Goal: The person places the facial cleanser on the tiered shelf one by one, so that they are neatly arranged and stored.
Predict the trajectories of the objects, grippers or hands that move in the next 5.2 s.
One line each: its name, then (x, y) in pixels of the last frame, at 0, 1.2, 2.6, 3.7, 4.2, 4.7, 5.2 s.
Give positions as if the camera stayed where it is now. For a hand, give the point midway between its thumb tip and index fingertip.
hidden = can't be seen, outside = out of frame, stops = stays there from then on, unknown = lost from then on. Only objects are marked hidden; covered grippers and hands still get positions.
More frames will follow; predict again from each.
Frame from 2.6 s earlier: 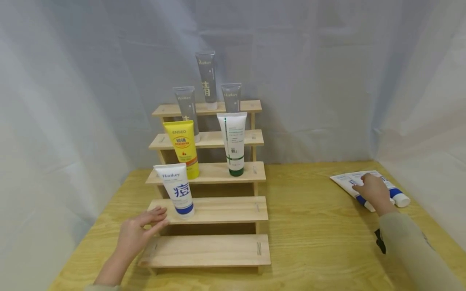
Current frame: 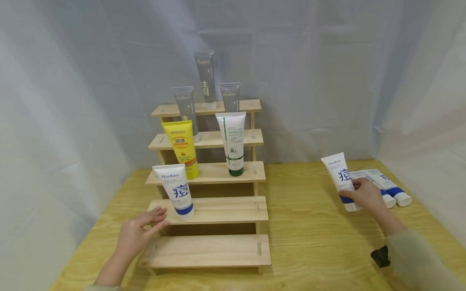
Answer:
white and blue facial cleanser tube: (343, 181) (293, 184) (237, 189) (233, 186) stops
right hand: (336, 187) (284, 190) (231, 194) (229, 193) (230, 193) (245, 192) (276, 191)

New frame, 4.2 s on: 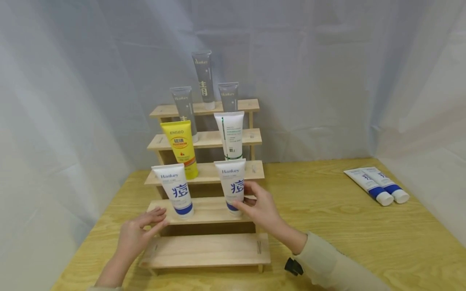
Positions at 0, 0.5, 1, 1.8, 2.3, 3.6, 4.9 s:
right hand: (229, 192) (244, 191) (275, 189) (325, 179) (359, 175) (364, 188) (356, 191)

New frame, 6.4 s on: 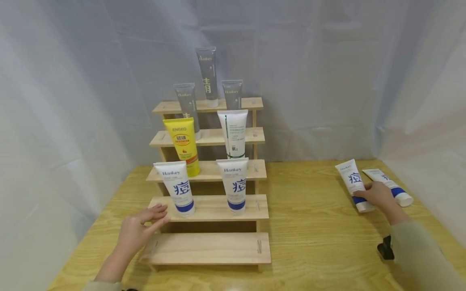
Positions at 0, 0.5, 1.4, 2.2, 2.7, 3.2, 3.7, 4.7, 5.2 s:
white and blue facial cleanser tube: (355, 185) (342, 184) (318, 192) (283, 211) (248, 221) (218, 220) (192, 229) (174, 233) (174, 232)
right hand: (348, 190) (333, 188) (307, 197) (273, 215) (241, 226) (210, 224) (188, 232) (173, 237) (176, 232)

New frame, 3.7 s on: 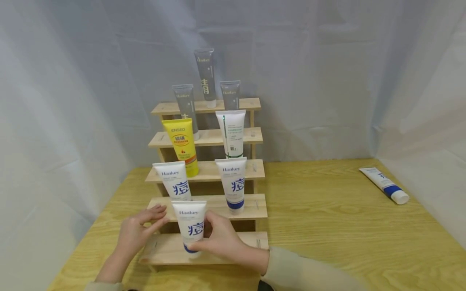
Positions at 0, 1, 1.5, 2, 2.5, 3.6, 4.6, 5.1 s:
white and blue facial cleanser tube: (191, 229) (173, 233) stops
right hand: (187, 232) (173, 237) (175, 232) (203, 229) (249, 218) (335, 181) (367, 178) (363, 186)

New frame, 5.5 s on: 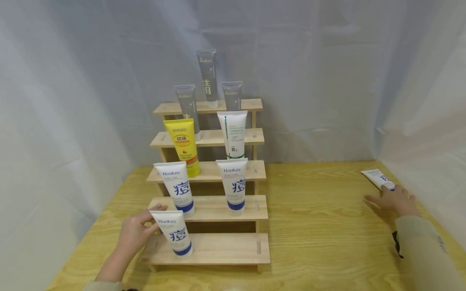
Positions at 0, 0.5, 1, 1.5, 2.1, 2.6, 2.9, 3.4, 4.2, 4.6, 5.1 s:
white and blue facial cleanser tube: (382, 183) (381, 186) (368, 192) (368, 196) (367, 195) (367, 196) (364, 196) (353, 195) (312, 197) (296, 206) (264, 213)
right hand: (364, 190) (363, 195) (355, 204) (360, 194) (363, 191) (358, 197) (356, 198) (346, 197) (304, 197) (282, 202) (252, 209)

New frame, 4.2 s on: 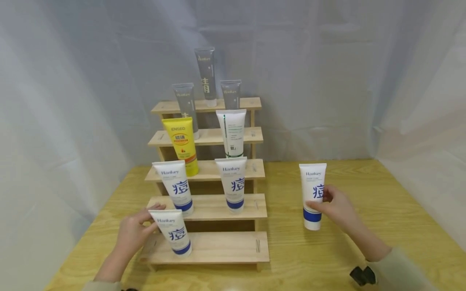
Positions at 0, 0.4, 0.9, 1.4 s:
white and blue facial cleanser tube: (312, 196) (295, 204) (263, 212) hidden
right hand: (303, 195) (281, 200) (251, 208) unknown

